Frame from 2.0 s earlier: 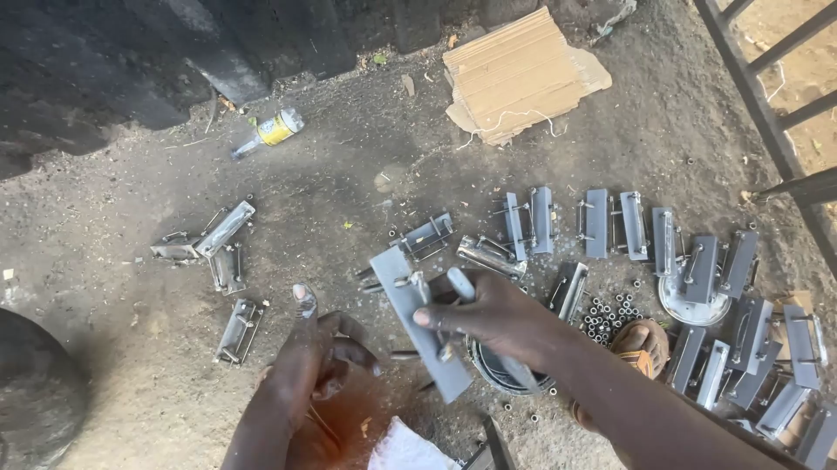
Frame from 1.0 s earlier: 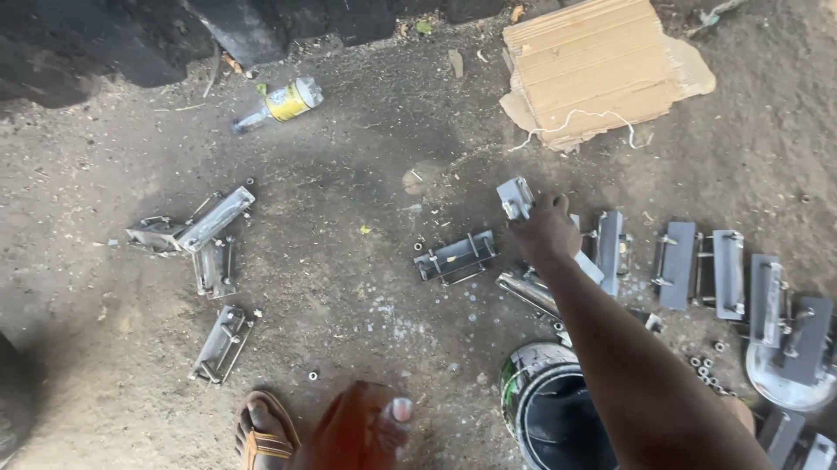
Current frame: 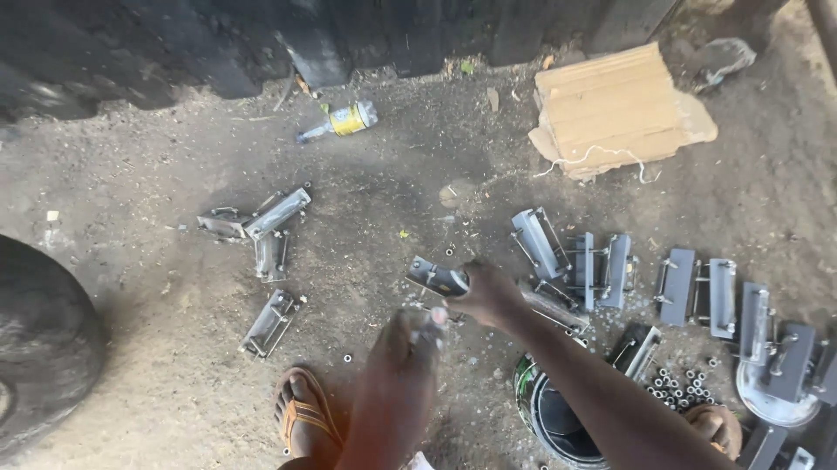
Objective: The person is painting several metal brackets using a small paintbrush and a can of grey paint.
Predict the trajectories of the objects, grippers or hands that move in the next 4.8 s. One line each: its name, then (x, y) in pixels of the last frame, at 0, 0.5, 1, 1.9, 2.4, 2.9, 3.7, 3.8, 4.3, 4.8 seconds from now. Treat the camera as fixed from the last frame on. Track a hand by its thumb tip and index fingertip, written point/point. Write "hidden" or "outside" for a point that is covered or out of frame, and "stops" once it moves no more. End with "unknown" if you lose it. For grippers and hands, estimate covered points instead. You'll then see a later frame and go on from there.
metal angle bracket with holes: (438, 278) (484, 382) (483, 401) (431, 408) (413, 415) (417, 414) (418, 407) (421, 408) (426, 405) (423, 412)
small paintbrush: (468, 282) (546, 435) (598, 392) (519, 407) (503, 388) (527, 358) (527, 445) stops
long bolts with thin link rod: hidden hidden (486, 375) (440, 390) (432, 390) (440, 392) (438, 393) (438, 392) (447, 393) (442, 402)
left hand: (427, 334)/(441, 342) (487, 342)/(515, 345) (453, 318)/(512, 350) (427, 338)/(450, 365) (407, 345)/(431, 364) (424, 331)/(440, 352) (413, 325)/(432, 346) (408, 327)/(432, 346) (416, 324)/(426, 328) (417, 330)/(431, 336)
right hand: (444, 304)/(458, 278) (477, 448)/(487, 400) (533, 346)/(524, 336) (514, 420)/(478, 360) (506, 407)/(462, 350) (486, 351)/(480, 335) (479, 359)/(459, 344) (475, 377)/(455, 347) (484, 362)/(454, 347) (480, 373)/(449, 356)

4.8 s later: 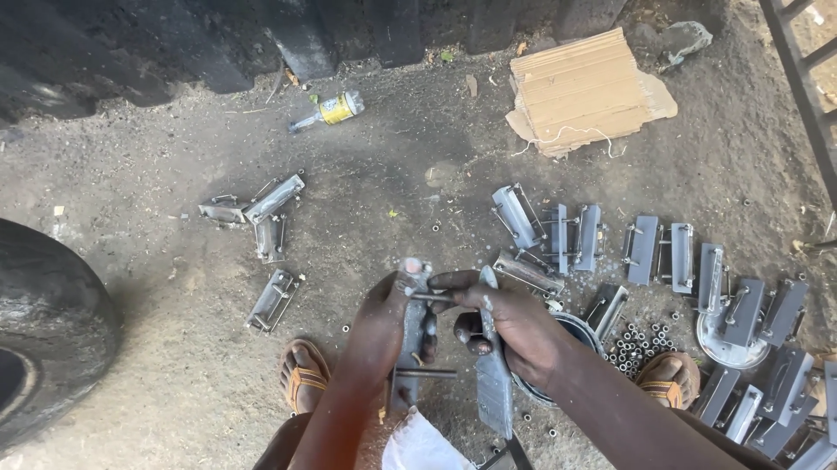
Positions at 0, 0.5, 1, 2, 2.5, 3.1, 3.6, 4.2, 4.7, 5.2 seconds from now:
metal angle bracket with holes: (411, 334) (408, 333) (398, 330) (365, 309) (449, 310) (429, 321) (428, 323) (463, 265) (471, 273) (421, 282)
small paintbrush: (492, 355) (497, 362) (503, 353) (471, 316) (472, 311) (473, 330) (524, 317) (563, 303) (585, 314) (565, 352)
long bolts with thin link rod: (429, 336) (427, 336) (413, 330) (359, 307) (442, 313) (451, 327) (459, 338) stops
left hand: (404, 267)/(418, 279) (410, 274)/(421, 291) (408, 280)/(405, 299) (369, 291)/(349, 276) (440, 308)/(442, 298) (395, 294)/(403, 288) (421, 304)/(435, 297) (423, 283)/(426, 282) (432, 277)/(437, 322) (408, 272)/(400, 292)
right hand: (456, 300)/(432, 291) (459, 298)/(445, 297) (458, 320)/(450, 302) (460, 325)/(461, 327) (444, 330)/(450, 331) (435, 345)/(454, 352) (468, 298)/(473, 276) (516, 225)/(517, 243) (544, 251)/(526, 272) (565, 354)/(566, 343)

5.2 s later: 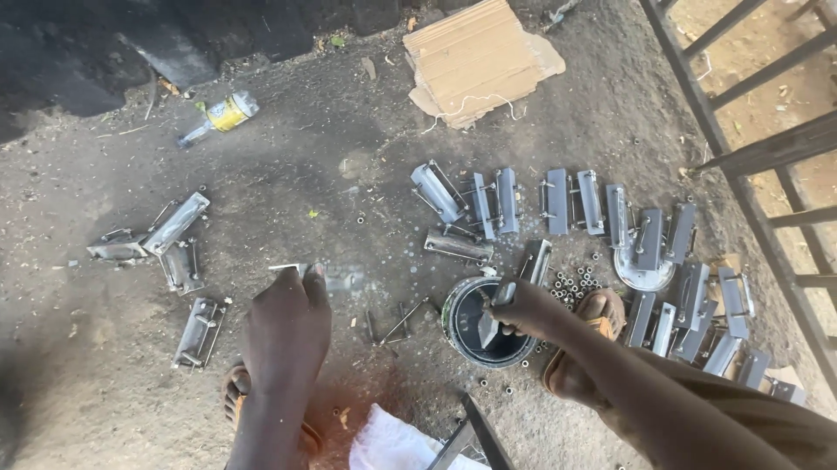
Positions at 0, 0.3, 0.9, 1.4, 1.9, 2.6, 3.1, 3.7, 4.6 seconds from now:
metal angle bracket with holes: (327, 278) (322, 279) (323, 284) (377, 280) (375, 277) (371, 234) (354, 216) (354, 211) (358, 222)
small paintbrush: (494, 313) (491, 309) (498, 310) (500, 303) (502, 302) (436, 209) (478, 166) (517, 141) (443, 173)
left hand: (309, 271)/(309, 294) (316, 282)/(317, 294) (299, 283)/(301, 287) (325, 280)/(344, 288) (339, 273)/(358, 293) (327, 255)/(342, 246) (301, 258)/(309, 238) (298, 257)/(291, 235) (311, 248)/(340, 247)
right hand: (494, 316)/(495, 305) (485, 312)/(484, 312) (491, 300)/(485, 313) (504, 291)/(514, 291) (502, 289)/(509, 296) (448, 202)/(447, 194) (486, 161)/(486, 149) (520, 138)/(524, 132) (443, 183)/(453, 170)

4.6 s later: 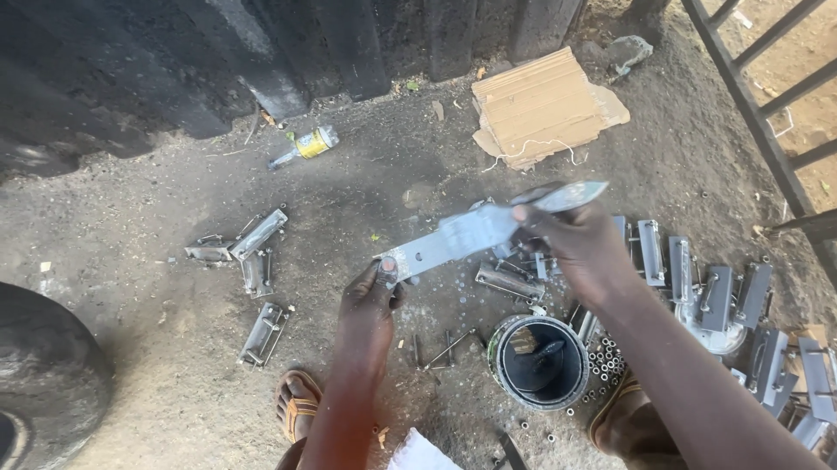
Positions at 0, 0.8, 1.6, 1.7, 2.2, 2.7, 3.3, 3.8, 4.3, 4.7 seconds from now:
metal angle bracket with holes: (432, 251) (409, 227) (458, 281) (458, 279) (463, 277) (454, 267) (450, 265) (454, 262) (461, 265) (463, 265)
small paintbrush: (517, 215) (548, 210) (502, 233) (506, 241) (511, 226) (513, 235) (521, 226) (565, 226) (556, 218) (571, 221)
left hand: (389, 269)/(413, 271) (365, 288)/(369, 266) (398, 308)/(413, 308) (395, 312)/(420, 304) (397, 313)/(430, 294) (395, 302)/(418, 289) (392, 295)/(414, 282) (404, 289)/(419, 294) (412, 287)/(422, 295) (412, 291)/(429, 285)
right hand: (517, 225)/(525, 214) (554, 210)/(554, 200) (517, 221)/(505, 222) (520, 231)/(511, 231) (532, 211)/(519, 219) (523, 223)/(516, 227) (534, 214)/(521, 221) (577, 210)/(562, 216) (554, 210)/(547, 210) (573, 209)/(565, 214)

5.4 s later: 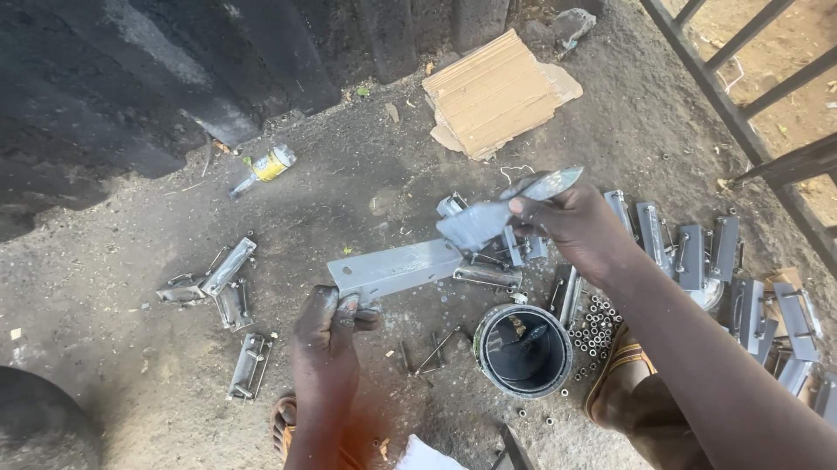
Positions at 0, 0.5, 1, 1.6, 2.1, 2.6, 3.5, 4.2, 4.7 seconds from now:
metal angle bracket with holes: (394, 270) (393, 272) (404, 274) (406, 272) (405, 284) (376, 289) (393, 284) (426, 325) (430, 320)
small paintbrush: (507, 210) (507, 220) (497, 222) (504, 224) (448, 253) (455, 243) (448, 298) (437, 317) (435, 324)
left hand: (345, 301)/(362, 300) (340, 304)/(359, 296) (361, 305)/(367, 313) (361, 309)/(374, 307) (364, 298)/(376, 293) (340, 322)/(355, 307) (373, 319)/(388, 318) (419, 324)/(423, 319) (422, 326)/(422, 328)
right hand: (513, 207)/(505, 204) (512, 217)/(510, 232) (503, 208)/(496, 218) (507, 213)/(501, 218) (453, 245)/(448, 266) (462, 251)/(456, 240) (429, 313)/(430, 291) (441, 327)/(430, 304) (449, 330)/(447, 322)

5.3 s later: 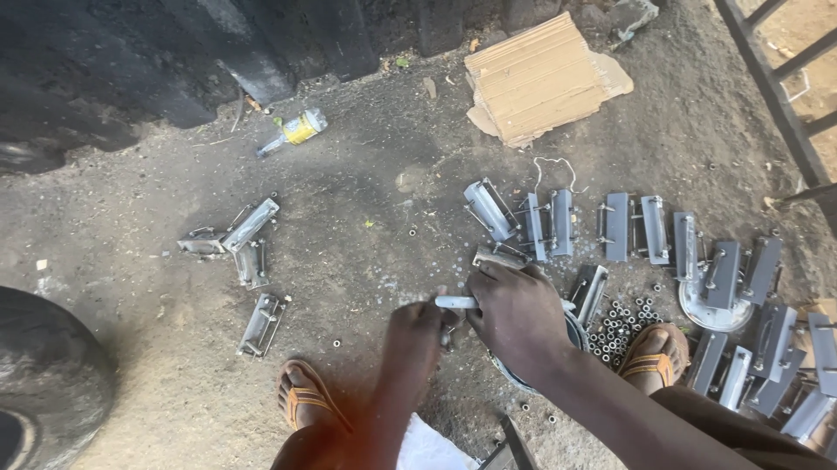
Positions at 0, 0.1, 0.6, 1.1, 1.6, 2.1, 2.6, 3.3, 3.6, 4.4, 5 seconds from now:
metal angle bracket with holes: (454, 317) (454, 320) (429, 269) (428, 317) (443, 309) (435, 305) (423, 304) (375, 275) (361, 270) (381, 268) (384, 261)
small paintbrush: (468, 303) (460, 312) (502, 261) (562, 324) (535, 332) (541, 324) (541, 331) (466, 264) (442, 251) (426, 243) (425, 243)
open can of grey paint: (539, 349) (539, 349) (539, 349) (539, 349) (539, 349) (539, 349) (520, 349) (442, 274) (422, 259) (400, 262) (400, 262)
left hand: (443, 293)/(459, 325) (450, 293)/(468, 331) (415, 300)/(420, 316) (408, 318)/(400, 329) (421, 320)/(416, 328) (411, 316)/(409, 326) (398, 316)/(402, 321) (350, 298)/(355, 303) (334, 292)/(341, 298) (346, 278)/(352, 274) (353, 273)/(364, 271)
right hand: (477, 306)/(478, 296) (461, 314)/(470, 303) (483, 270)/(484, 254) (547, 316)/(563, 332) (524, 333)/(525, 329) (542, 329)/(532, 313) (536, 338)/(536, 326) (465, 271)/(466, 258) (438, 249)/(443, 245) (436, 226)/(427, 236) (436, 221)/(430, 232)

